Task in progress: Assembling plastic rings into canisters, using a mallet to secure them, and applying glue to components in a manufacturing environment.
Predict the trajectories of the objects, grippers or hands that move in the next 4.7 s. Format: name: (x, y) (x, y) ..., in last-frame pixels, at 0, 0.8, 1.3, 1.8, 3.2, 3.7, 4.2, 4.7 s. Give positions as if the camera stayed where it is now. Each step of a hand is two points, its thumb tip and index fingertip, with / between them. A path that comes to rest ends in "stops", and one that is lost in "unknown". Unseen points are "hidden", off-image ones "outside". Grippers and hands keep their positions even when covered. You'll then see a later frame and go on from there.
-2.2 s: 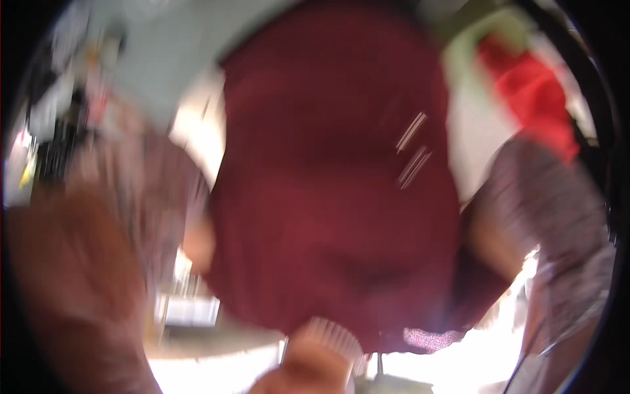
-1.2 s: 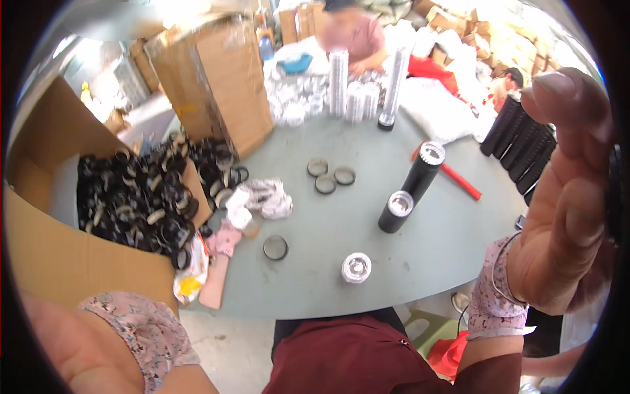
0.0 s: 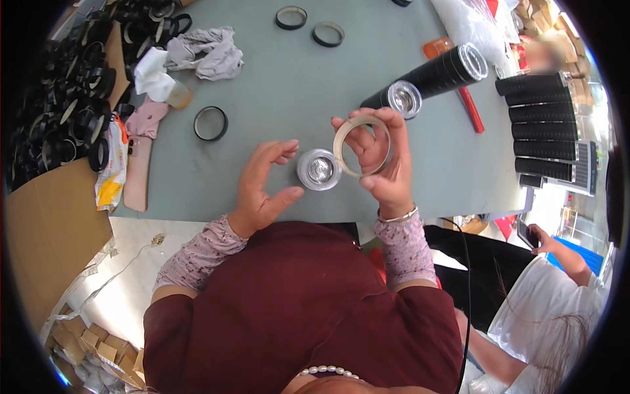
black plastic ring: (362, 146) (362, 170) (325, 171) (321, 173) hidden hidden hidden hidden
black plastic ring: (211, 123) (211, 123) (211, 123) (211, 123) (311, 167) (325, 175) (328, 173) hidden
clear plastic lid with metal center: (319, 169) (319, 169) (319, 169) (324, 168) (410, 98) (410, 98) (410, 98) hidden
clear plastic lid with metal center: hidden hidden hidden hidden (324, 173) (325, 177) (332, 173) (419, 94)
left hand: (300, 191)/(293, 143) (301, 186)/(290, 136) (317, 200)/(313, 149) (316, 200)/(312, 153) (311, 191)/(307, 138) (324, 202)/(328, 154) (318, 197)/(319, 146) (333, 49)/(319, 18)
right hand: (366, 180)/(373, 106) (350, 197)/(365, 142) (323, 198)/(332, 141) (318, 198)/(325, 145) (335, 199)/(346, 151) (331, 198)/(335, 157) (331, 197)/(338, 154) (416, 131)/(452, 108)

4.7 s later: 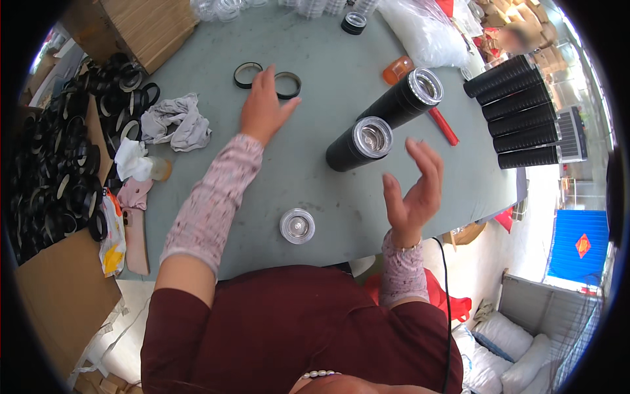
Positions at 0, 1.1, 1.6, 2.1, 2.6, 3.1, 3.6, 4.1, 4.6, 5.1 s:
black plastic ring: (286, 86) (298, 228) (299, 224) (381, 139) hidden hidden hidden hidden hidden hidden
black plastic ring: (248, 75) (248, 75) (248, 75) (248, 75) (244, 72) (292, 227) stops
clear plastic lid with metal center: (297, 226) (297, 226) (299, 223) (386, 139) (378, 134) stops
left hand: (293, 96)/(274, 68) (300, 247)/(302, 206) (297, 243)/(295, 197) (296, 228)/(278, 171) (257, 80)/(232, 58) (294, 246)/(293, 199) (295, 245)/(297, 206) (293, 253)/(294, 209) (292, 250)/(287, 210) (290, 250)/(286, 212)
right hand: (377, 172)/(409, 141) (312, 253)/(312, 207) (310, 240)/(307, 205) (374, 154)/(413, 116) (332, 223)/(340, 204) (301, 252)/(301, 204) (302, 247)/(302, 212) stops

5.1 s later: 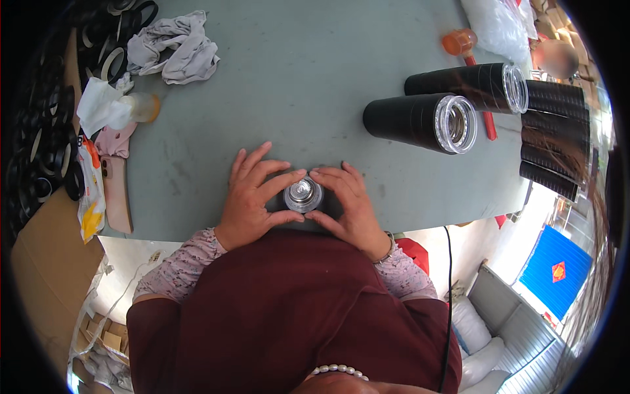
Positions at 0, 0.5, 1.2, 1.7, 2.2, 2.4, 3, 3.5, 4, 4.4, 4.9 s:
black plastic ring: (303, 194) (287, 198) (280, 196) (275, 237) (321, 294) (376, 257) hidden hidden hidden hidden hidden
clear plastic lid with metal center: (303, 193) (298, 193) (299, 193) (299, 235) (332, 275) (384, 232) (439, 110) (355, 101) (271, 164) (256, 145) (326, 202)
shorter stack of black-ringed lids: (418, 121) (418, 121) (418, 121) (418, 121) (418, 121) (418, 121) (418, 121) (345, 110) (276, 162) (266, 149) (324, 204)
taller stack of black-ringed lids: (468, 87) (468, 87) (468, 87) (468, 87) (468, 87) (468, 87) (468, 87) (419, 83) (357, 149) (379, 161) (379, 161)
orange mallet with red handle: (471, 61) (471, 61) (471, 61) (471, 61) (471, 61) (471, 61) (471, 61) (471, 61) (471, 61) (472, 73) (532, 153)
left hand: (299, 218)/(301, 174) (292, 210)/(297, 169) (289, 209)/(295, 172) (305, 272)/(300, 188) (330, 309)/(343, 240) (328, 293)/(346, 210) (419, 162)/(429, 58) (343, 145)/(346, 106) (297, 191)/(290, 149) (283, 185)/(283, 150) (341, 247)/(330, 111)
right hand: (311, 215)/(315, 176) (315, 211)/(309, 171) (310, 208)/(305, 167) (300, 241)/(333, 228) (317, 261)/(385, 263) (355, 275)/(430, 186) (464, 128)/(497, 111) (380, 119)/(398, 86) (330, 170)/(349, 124) (458, 79)/(477, 78) (527, 160)/(511, 147)

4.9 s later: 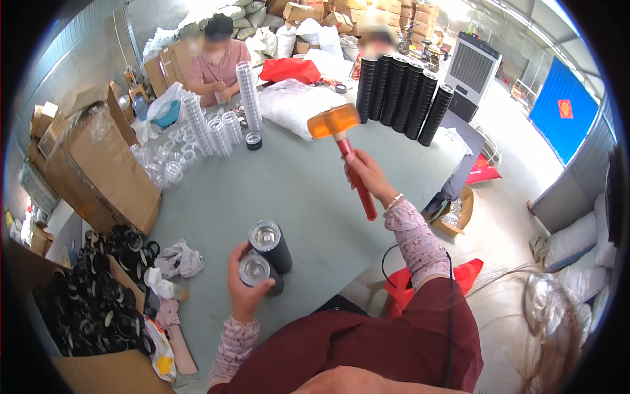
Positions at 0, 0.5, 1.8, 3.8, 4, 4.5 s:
clear plastic lid with metal center: (254, 270) (260, 269) (269, 293) hidden hidden hidden
shorter stack of black-ringed lids: (261, 275) (258, 272) (265, 298) (266, 295) (251, 303) (243, 304)
orange mallet with red handle: (346, 150) (304, 238) (311, 260) (280, 269) (280, 269) (332, 208)
left hand: (273, 283)/(236, 242) (280, 280)/(255, 253) (284, 315)/(257, 287) (278, 317)/(246, 296) (280, 317)/(247, 291) (276, 312)/(226, 278)
right hand: (347, 156)/(342, 163) (330, 244)/(323, 235) (332, 272)/(325, 253) (270, 316)/(257, 276) (267, 317)/(236, 292) (334, 214)/(338, 199)

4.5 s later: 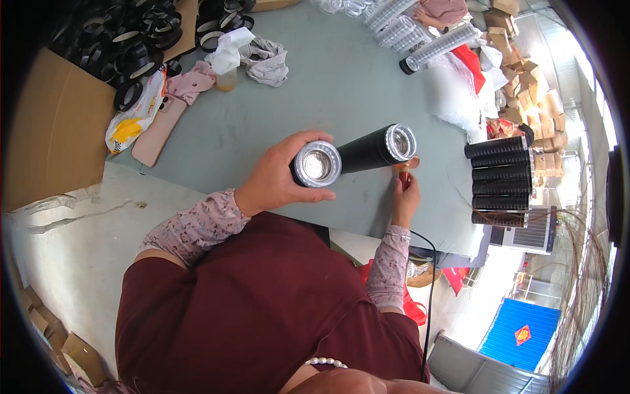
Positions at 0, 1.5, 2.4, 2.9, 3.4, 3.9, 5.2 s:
shorter stack of black-ringed lids: (313, 165) (307, 173) (305, 88) (327, 87) stops
taller stack of black-ringed lids: (376, 150) (376, 150) (356, 153) (343, 175) (335, 171) (337, 173) (276, 152)
orange mallet with red handle: (405, 174) (345, 165) (410, 187) (410, 187) (422, 175) (461, 179) (388, 175)
left hand: (327, 204)/(323, 125) (323, 195)/(321, 139) (297, 127)/(297, 101) (348, 203)/(355, 155) (342, 200)/(347, 148) (345, 199)/(350, 150) (285, 176)/(276, 136)
right hand: (399, 178)/(411, 173) (344, 187)/(357, 171) (337, 179)/(357, 158) (330, 197)/(341, 169) (419, 187)/(417, 181) (426, 200)/(435, 180) (312, 192)/(348, 162)

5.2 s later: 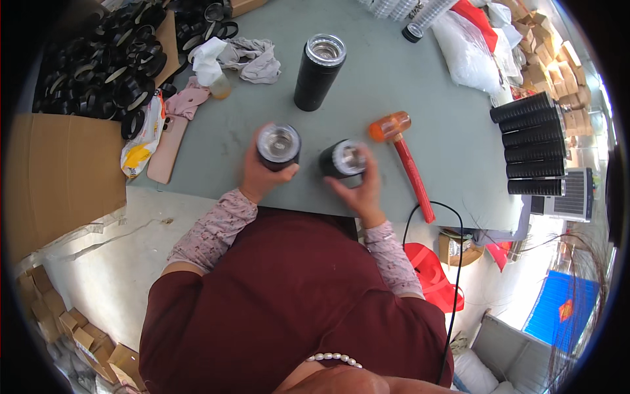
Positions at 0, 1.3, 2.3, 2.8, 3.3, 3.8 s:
taller stack of black-ringed lids: (279, 148) (316, 163) (295, 147) (297, 147) (297, 148) (292, 150)
orange mallet with red handle: (404, 155) (397, 151) (455, 121) (405, 137) (410, 124) (404, 152)
left hand: (294, 170)/(279, 131) (144, 344)/(148, 345) (321, 169)/(303, 114) (322, 170)/(302, 117) (318, 178)/(300, 115) (311, 176)/(290, 95)
right hand: (326, 182)/(357, 146) (394, 152)/(412, 143) (389, 150)/(404, 127) (400, 155)/(408, 137) (405, 132)/(416, 125) (286, 182)/(298, 145)

